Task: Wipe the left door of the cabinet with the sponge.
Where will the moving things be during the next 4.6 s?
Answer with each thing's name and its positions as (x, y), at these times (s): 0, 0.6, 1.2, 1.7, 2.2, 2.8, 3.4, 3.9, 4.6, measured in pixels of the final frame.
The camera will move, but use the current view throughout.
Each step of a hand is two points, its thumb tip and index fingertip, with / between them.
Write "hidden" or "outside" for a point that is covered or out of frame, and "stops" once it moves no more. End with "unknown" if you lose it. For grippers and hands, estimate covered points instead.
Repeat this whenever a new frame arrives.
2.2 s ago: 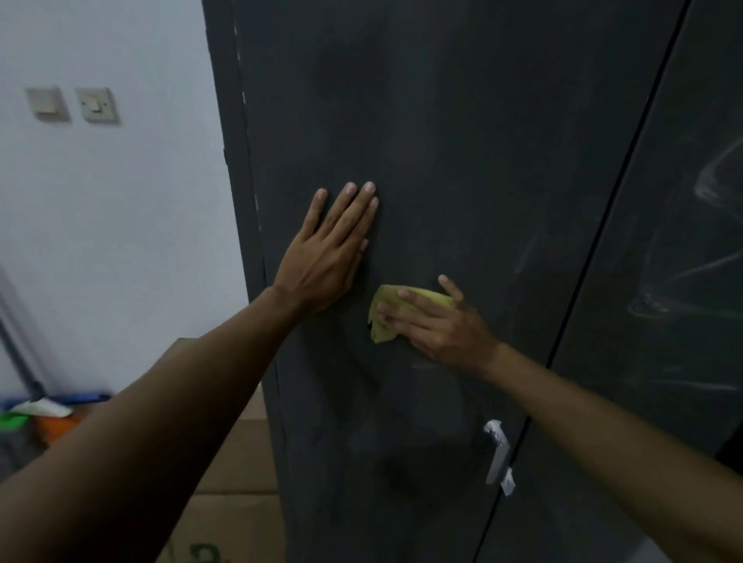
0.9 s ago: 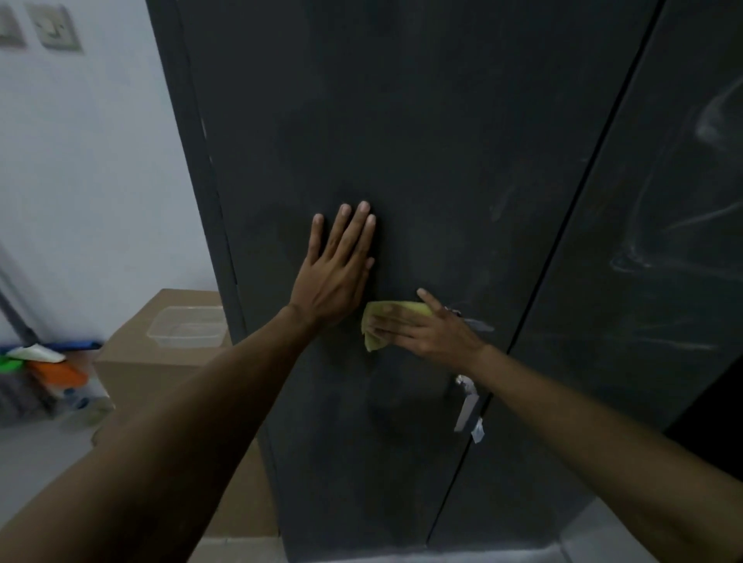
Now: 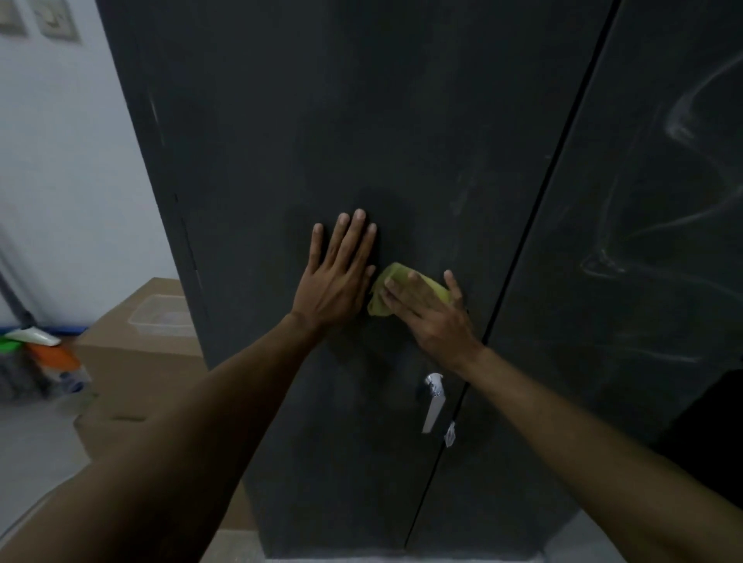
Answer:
yellow-green sponge cloth: (405, 290) (432, 331) (437, 268) (449, 275) (475, 263) (444, 217) (436, 189) (526, 195) (471, 72)
left hand: (370, 260)/(367, 221) (400, 278)/(398, 237) (399, 265)/(397, 228) (396, 236)/(401, 196) (398, 206)/(410, 164) (409, 163)/(417, 113) (406, 146)/(416, 94) (407, 137)/(418, 85) (407, 124)/(408, 63)
right hand: (416, 299)/(386, 282) (449, 334)/(411, 328) (430, 289)/(431, 254) (434, 298)/(441, 261) (453, 279)/(473, 245) (427, 243)/(435, 202) (427, 213)/(427, 173) (500, 213)/(527, 180) (458, 104)/(458, 47)

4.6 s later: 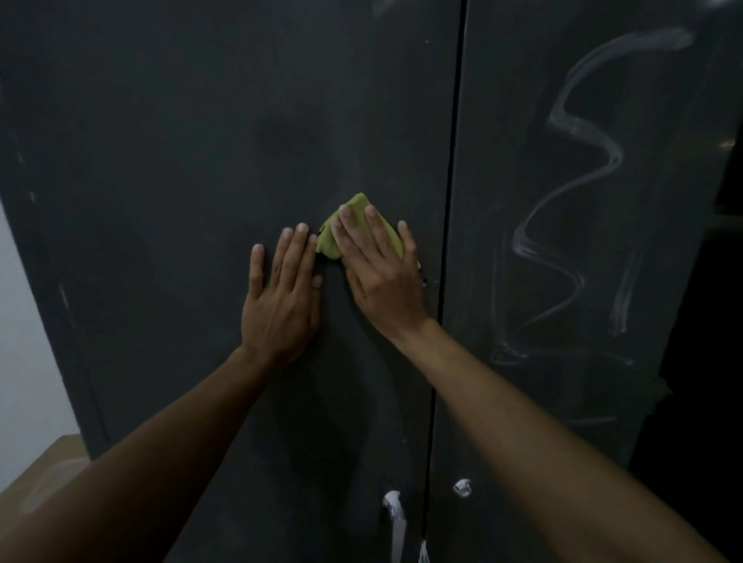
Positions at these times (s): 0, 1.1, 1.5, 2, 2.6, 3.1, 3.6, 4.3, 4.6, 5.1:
yellow-green sponge cloth: (358, 231) (373, 166) (421, 158) (398, 110) (406, 71) (422, 40) outside outside outside outside
left hand: (313, 274)/(305, 231) (326, 255)/(316, 212) (326, 241)/(320, 200) (333, 194)/(325, 161) (339, 163)/(325, 134) (337, 108)/(326, 77) (347, 85)/(336, 50) (372, 38)/(362, 8) (366, 40)/(362, 4) (398, 20)/outside
right hand: (353, 254)/(343, 217) (366, 192)/(360, 150) (404, 179)/(414, 136) (391, 138)/(387, 91) (393, 97)/(399, 43) (406, 62)/(423, 5) (387, 25)/outside outside outside outside

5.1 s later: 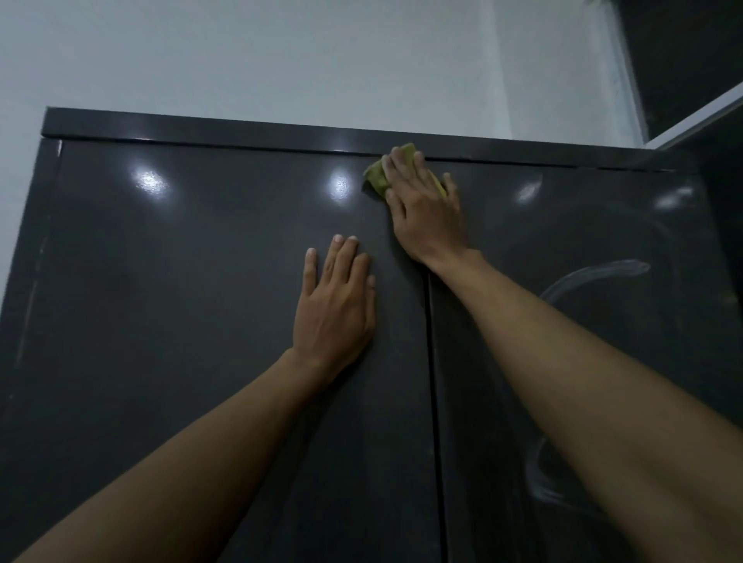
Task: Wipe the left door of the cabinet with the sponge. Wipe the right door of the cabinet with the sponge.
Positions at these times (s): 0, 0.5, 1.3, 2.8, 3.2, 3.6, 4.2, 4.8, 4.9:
yellow-green sponge cloth: (398, 174) (455, 178) (438, 201) (452, 293) (450, 329) (456, 354) (462, 395) (476, 434) (471, 452)
left hand: (367, 279)/(362, 260) (412, 272)/(406, 255) (413, 269)/(410, 244) (406, 317)/(406, 275) (408, 332)/(408, 289) (413, 359)/(413, 315) (415, 402)/(417, 353) (407, 450)/(411, 398) (406, 453)/(411, 401)
right hand: (393, 190)/(388, 153) (453, 194)/(451, 158) (439, 220)/(430, 178) (447, 320)/(446, 273) (448, 360)/(443, 311) (455, 387)/(450, 336) (448, 424)/(456, 372) (469, 462)/(474, 408) (454, 480)/(463, 423)

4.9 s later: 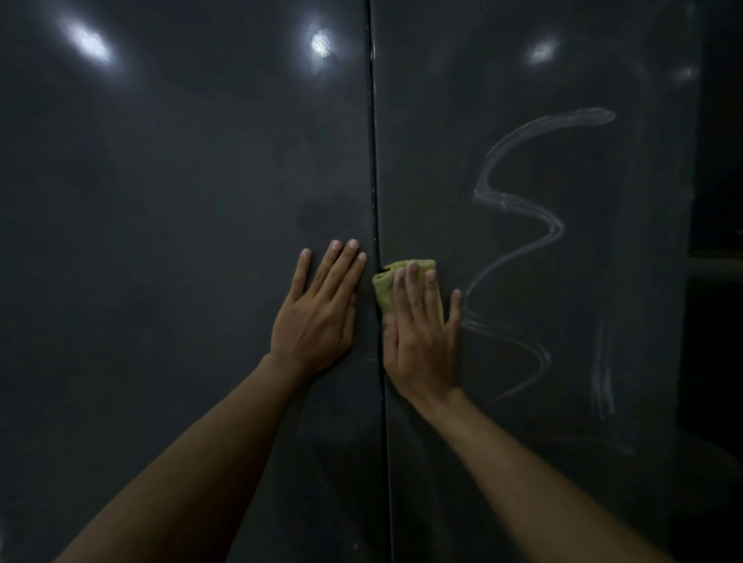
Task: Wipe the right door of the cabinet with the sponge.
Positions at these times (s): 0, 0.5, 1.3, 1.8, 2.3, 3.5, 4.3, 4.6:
yellow-green sponge cloth: (407, 291) (394, 330) (419, 336) (413, 356) (406, 376) (342, 502) (379, 498) (380, 552)
left hand: (350, 293)/(354, 250) (349, 313)/(353, 271) (347, 343)/(351, 300) (345, 368)/(349, 327) (337, 376)/(345, 340) (311, 412)/(311, 378) (337, 455)/(335, 422) (350, 465)/(345, 428)
right hand: (391, 313)/(402, 269) (388, 356)/(386, 314) (410, 358)/(421, 316) (413, 379)/(409, 340) (402, 398)/(405, 358) (356, 505)/(319, 509) (388, 499)/(354, 498) (393, 546)/(355, 553)

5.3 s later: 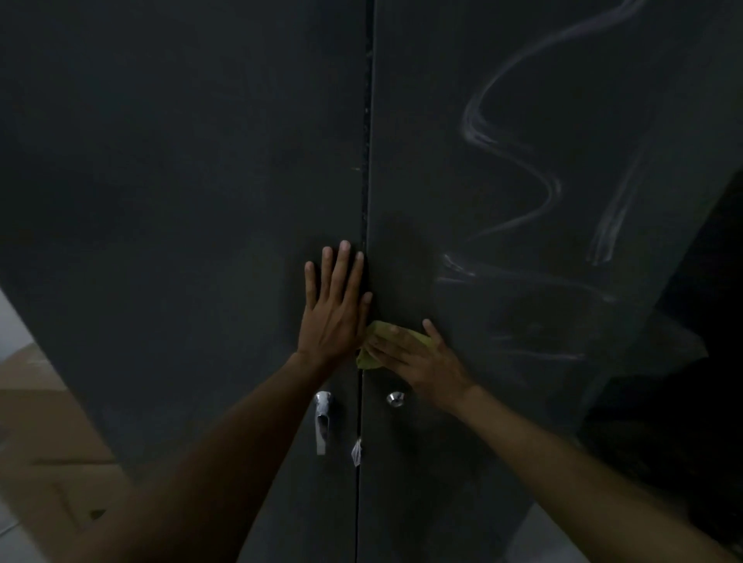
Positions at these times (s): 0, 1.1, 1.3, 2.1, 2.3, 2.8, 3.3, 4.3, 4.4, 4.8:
yellow-green sponge cloth: (391, 346) (423, 309) (445, 269) (456, 253) (439, 223) (449, 167) (456, 116) (467, 44) (470, 65) outside
left hand: (366, 288)/(353, 249) (375, 282)/(360, 242) (375, 274)/(364, 234) (373, 241)/(367, 201) (375, 231)/(370, 188) (376, 205)/(371, 159) (375, 170)/(368, 123) (381, 49)/outside (385, 37)/outside outside
right hand: (406, 354)/(372, 340) (425, 326)/(415, 296) (436, 292)/(441, 258) (441, 274)/(453, 244) (427, 248)/(438, 211) (438, 196)/(450, 155) (442, 149)/(457, 104) (454, 83)/(470, 20) (452, 102)/(467, 43) (470, 34)/outside

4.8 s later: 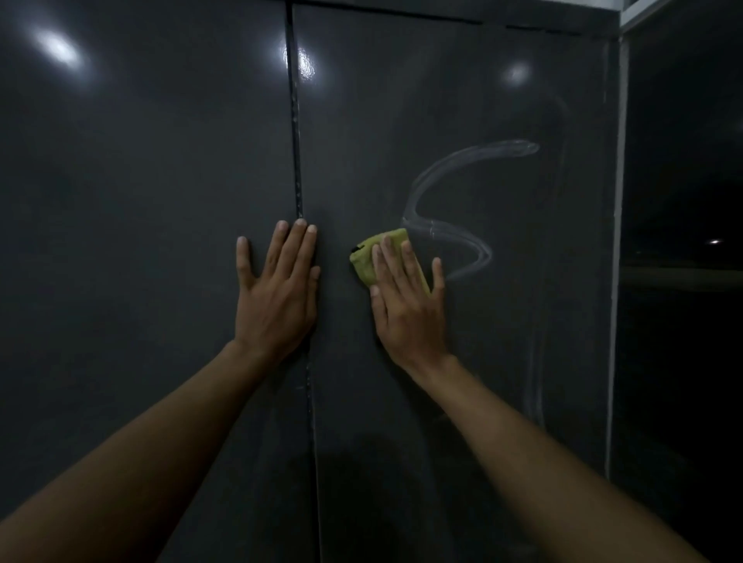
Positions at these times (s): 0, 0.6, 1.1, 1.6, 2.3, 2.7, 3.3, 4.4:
yellow-green sponge cloth: (385, 260) (386, 230) (362, 178) (355, 117) (417, 45) (442, 35) (451, 73) (456, 111)
left hand: (313, 268)/(303, 229) (311, 226)/(303, 186) (312, 195)/(303, 154) (320, 159)/(308, 115) (357, 119)/(343, 77) (379, 107)/(368, 68) (395, 120)/(388, 81) (395, 163)/(386, 123)
right hand: (379, 285)/(381, 246) (376, 255)/(379, 215) (356, 207)/(352, 163) (348, 144)/(342, 98) (406, 61)/(419, 16) (433, 52)/(444, 4) (437, 91)/(450, 42) (447, 131)/(466, 83)

